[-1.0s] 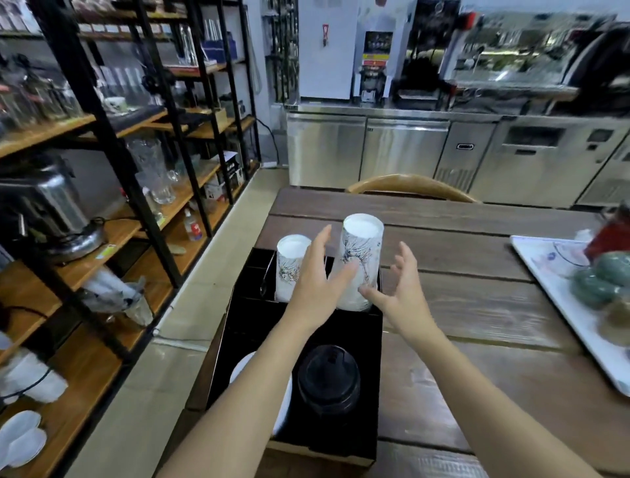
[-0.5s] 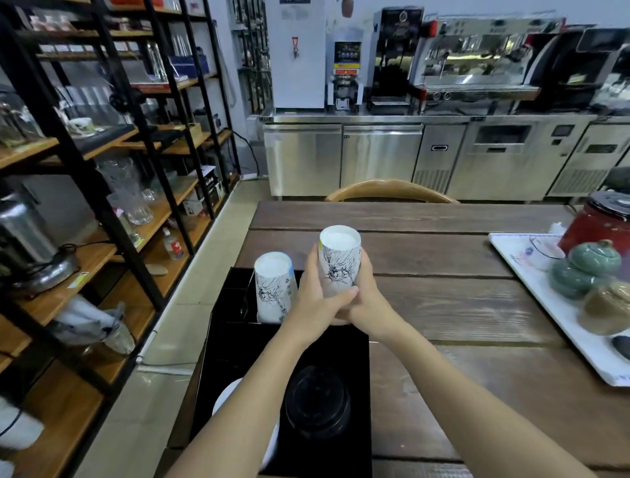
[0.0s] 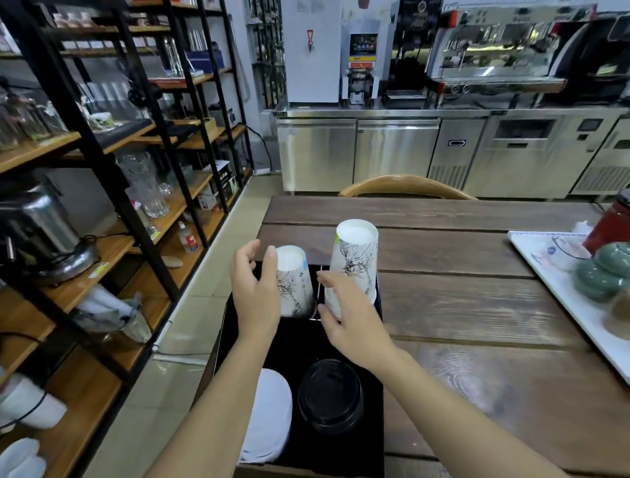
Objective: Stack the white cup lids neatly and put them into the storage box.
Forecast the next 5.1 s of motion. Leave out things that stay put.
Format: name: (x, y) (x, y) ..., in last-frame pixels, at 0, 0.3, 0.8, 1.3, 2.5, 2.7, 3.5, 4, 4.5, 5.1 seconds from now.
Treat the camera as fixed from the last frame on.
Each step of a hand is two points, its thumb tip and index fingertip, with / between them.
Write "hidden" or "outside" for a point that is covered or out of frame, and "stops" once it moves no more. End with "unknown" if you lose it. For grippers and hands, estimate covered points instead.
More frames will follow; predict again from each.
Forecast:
stack of black cup lids: (330, 395) (330, 395) (330, 395) (330, 395) (339, 390) (340, 390) (343, 396) (331, 431) stops
left hand: (272, 247)/(265, 241) (279, 259)/(282, 255) (274, 278)/(260, 265) (318, 346)/(311, 328) (339, 385)/(308, 358) (333, 382)/(309, 353) (326, 375)/(314, 352) (229, 378)/(230, 363) (250, 386)/(243, 377) (253, 387)/(239, 374)
right hand: (319, 305)/(315, 271) (290, 315)/(295, 267) (309, 306)/(310, 278) (331, 361)/(339, 340) (351, 368)/(363, 389) (354, 371)/(368, 386) (341, 367)/(345, 344) (279, 434)/(264, 356) (272, 432)/(277, 380) (273, 432)/(273, 378)

